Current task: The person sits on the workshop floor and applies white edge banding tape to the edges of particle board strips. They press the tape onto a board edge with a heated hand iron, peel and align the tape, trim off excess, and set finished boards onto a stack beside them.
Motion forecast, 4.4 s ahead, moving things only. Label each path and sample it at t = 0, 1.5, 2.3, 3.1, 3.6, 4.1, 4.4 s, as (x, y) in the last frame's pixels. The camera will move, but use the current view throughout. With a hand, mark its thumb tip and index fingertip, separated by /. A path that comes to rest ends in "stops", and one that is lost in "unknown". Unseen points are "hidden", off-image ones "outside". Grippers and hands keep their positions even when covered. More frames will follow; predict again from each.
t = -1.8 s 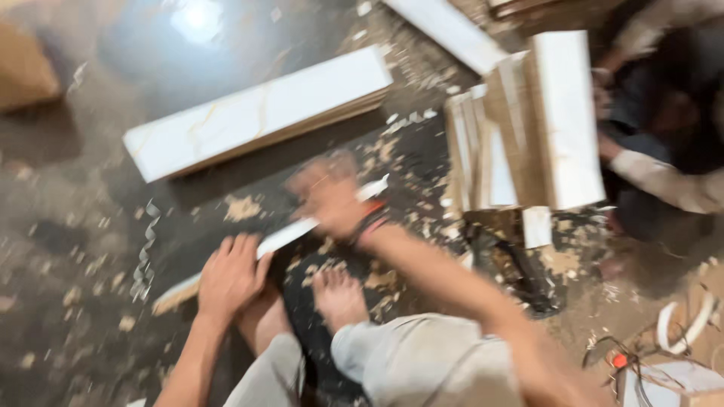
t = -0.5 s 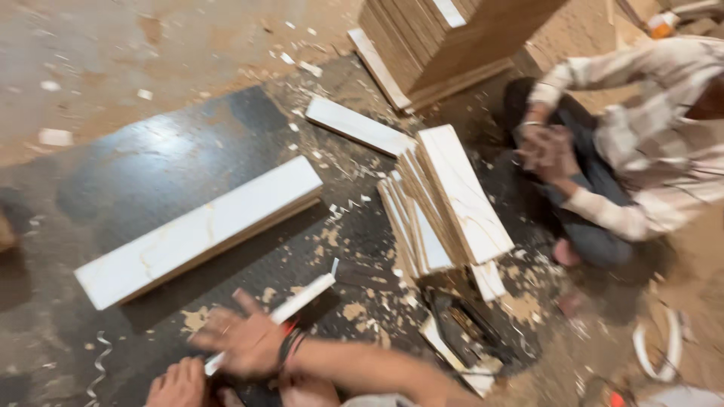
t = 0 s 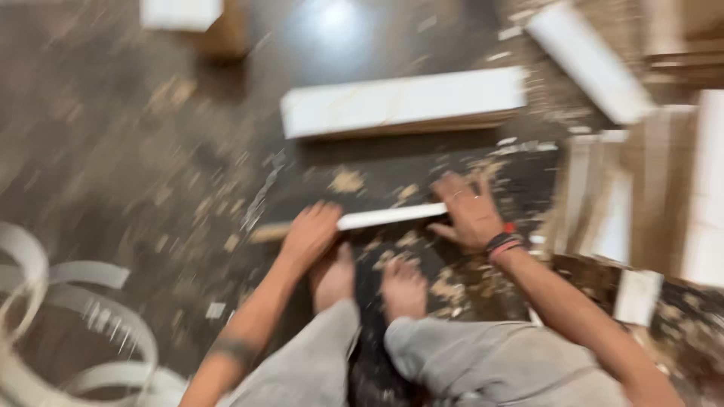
white marble-patterned board strip: (373, 219) (368, 220) (380, 208) (392, 197) (400, 190) (400, 209) (403, 206)
long curled white edge banding tape: (68, 296) (68, 296) (68, 296) (68, 296) (68, 296) outside (54, 353)
left hand: (334, 224)/(335, 217) (340, 226)/(336, 219) (340, 225)/(345, 187) (322, 318)/(318, 304) (203, 273)/(204, 258) (115, 257)/(117, 254) (207, 214)/(208, 201)
right hand: (433, 225)/(435, 182) (483, 200)/(486, 204) (456, 208)/(461, 191) unknown

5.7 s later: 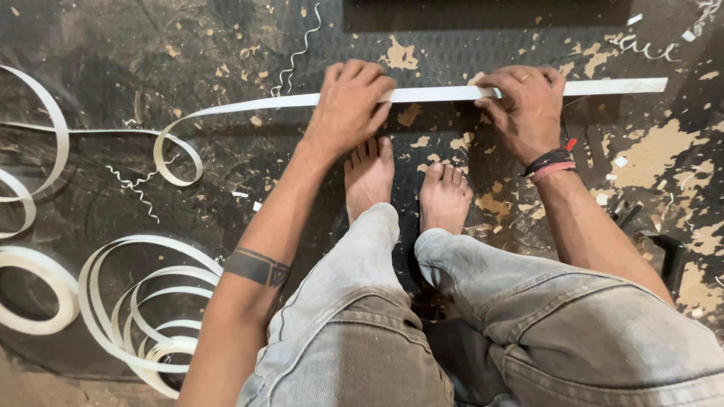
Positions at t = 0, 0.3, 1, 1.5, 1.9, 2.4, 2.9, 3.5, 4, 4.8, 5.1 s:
white marble-patterned board strip: (518, 92) (516, 91) (519, 84) (510, 85) (509, 85) (511, 86) (506, 87) (504, 85) (511, 84) (521, 76) (524, 78)
long curled white edge banding tape: (175, 141) (174, 144) (156, 154) (163, 153) (162, 155) (156, 155) (152, 159) (156, 157) (156, 152) (165, 159) (164, 159)
black-handled hand iron: (656, 251) (656, 251) (645, 243) (638, 238) (549, 166) (464, 98) (399, 102) (461, 100) (388, 105) stops
left hand: (393, 105)/(397, 82) (440, 105)/(443, 94) (448, 93)/(443, 88) (447, 96)/(444, 86) (448, 95)/(444, 86) (439, 96)/(436, 84) (379, 95)/(376, 87) (381, 94)/(376, 81) (375, 87)/(370, 75) (386, 76)/(380, 72) (383, 78)/(378, 74)

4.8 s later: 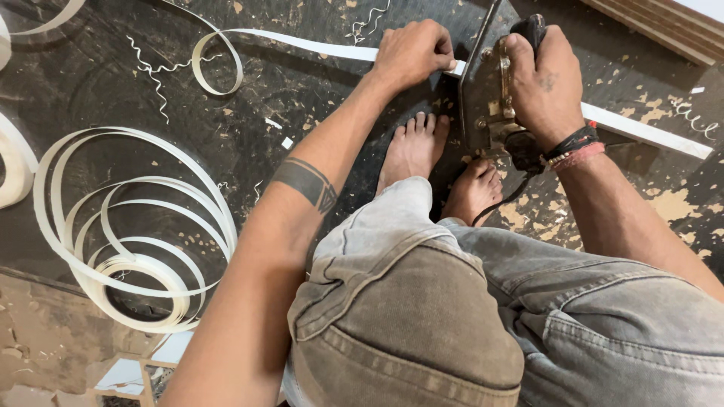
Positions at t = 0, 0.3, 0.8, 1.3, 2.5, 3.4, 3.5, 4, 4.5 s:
white marble-patterned board strip: (579, 110) (582, 112) (580, 111) (576, 109) (546, 115) (566, 121) (566, 119) (572, 118) (573, 125)
long curled white edge banding tape: (216, 59) (215, 59) (215, 59) (215, 69) (173, 82) stops
black-handled hand iron: (498, 88) (496, 88) (489, 90) (488, 88) (595, 203) (611, 283) stops
left hand: (454, 62)/(448, 56) (451, 63)/(446, 57) (451, 62)/(446, 56) (437, 65)/(436, 64) (432, 85)/(438, 70) (437, 85)/(445, 67) (439, 85)/(447, 66) (450, 96)/(468, 65) (465, 88)/(478, 61)
right hand: (515, 38)/(532, 47) (510, 38)/(524, 48) (505, 37)/(519, 46) (498, 38)/(518, 49) (615, 184)/(609, 202) (486, 111)/(506, 86) (481, 101)/(495, 84) (488, 102)/(493, 91) (480, 117)/(500, 90)

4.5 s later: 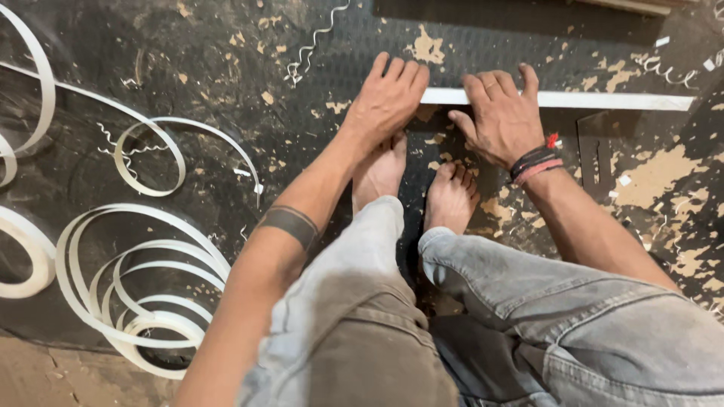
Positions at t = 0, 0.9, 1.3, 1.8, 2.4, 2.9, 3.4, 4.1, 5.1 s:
white marble-patterned board strip: (550, 99) (538, 101) (477, 119) (468, 121) (454, 119) (532, 89) (427, 112) (395, 115) (388, 98)
flat slotted metal trimming blade: (597, 153) (597, 153) (597, 153) (597, 153) (597, 153) (597, 153) (597, 153) (561, 144) (524, 125)
left hand: (428, 89)/(434, 60) (434, 98)/(442, 44) (408, 84)/(396, 47) (474, 60)/(448, 21) (337, 39)/(352, 60) (364, 99)/(378, 113) (322, 102)/(296, 69) (288, 98)/(262, 65) (289, 74)/(261, 34)
right hand: (454, 112)/(469, 79) (518, 61)/(527, 83) (454, 85)/(459, 99) (464, 83)/(469, 100) (442, 129)/(448, 102) (497, 133)/(489, 61) (516, 167)/(518, 161) (561, 128)/(558, 119) (509, 104)/(504, 103)

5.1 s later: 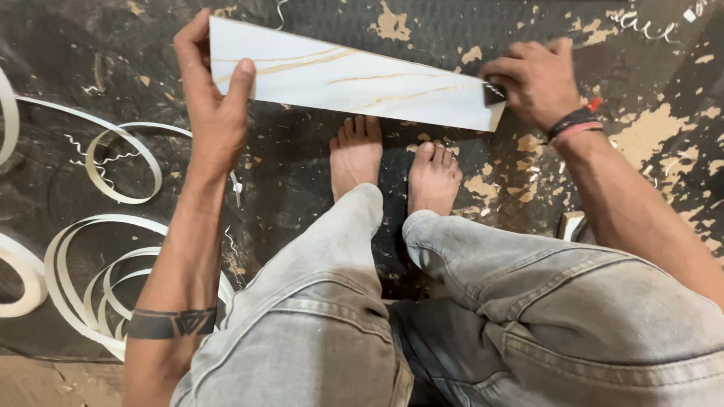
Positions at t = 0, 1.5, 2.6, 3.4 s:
white marble-patterned board strip: (356, 79) (402, 111) (389, 95) outside
flat slotted metal trimming blade: (496, 93) (369, 19) (544, 105) (544, 105)
left hand: (248, 63)/(211, 22) (375, 64)/outside (269, 55)/(241, 9) (308, 139)/(311, 119)
right hand: (487, 74)/(481, 74) outside (454, 163)/(490, 109) (702, 37)/(657, 68)

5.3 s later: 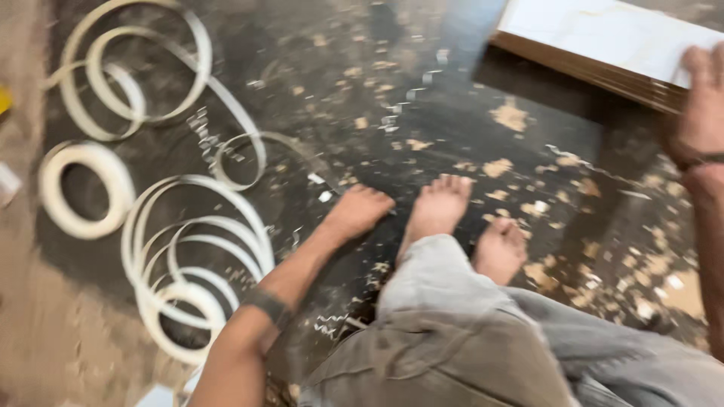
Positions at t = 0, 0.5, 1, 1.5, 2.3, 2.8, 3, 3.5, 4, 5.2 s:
white marble-patterned board strip: (617, 36) (636, 75) (542, 163) (539, 163) (525, 162) (517, 163) (523, 164) (523, 164) (522, 159) (535, 163)
long curled white edge banding tape: (240, 158) (300, 171) (320, 170) (358, 139) (387, 134) (419, 144) (442, 150) (443, 154) (413, 147) (427, 148)
black-handled hand iron: (715, 369) (715, 369) (715, 369) (715, 369) (715, 369) (715, 369) (715, 369) (669, 388) (664, 357) (651, 189)
left hand: (383, 213)/(390, 206) (444, 191)/(447, 182) (486, 191)/(491, 174) (510, 198)/(516, 181) (422, 133)/(442, 116) (574, 183)/(601, 178) (572, 187)/(593, 181) (583, 186)/(592, 181) (590, 182)/(597, 176) (520, 166)/(516, 158)
right hand: (654, 89)/(683, 45) (640, 127)/(649, 73) (548, 186)/(564, 158) (534, 212)/(540, 196) (651, 205)/(658, 196) (644, 206)/(653, 191) (686, 230)/(714, 211) (679, 380)/(686, 382) (694, 348)/(676, 362) (601, 137)/(609, 152)

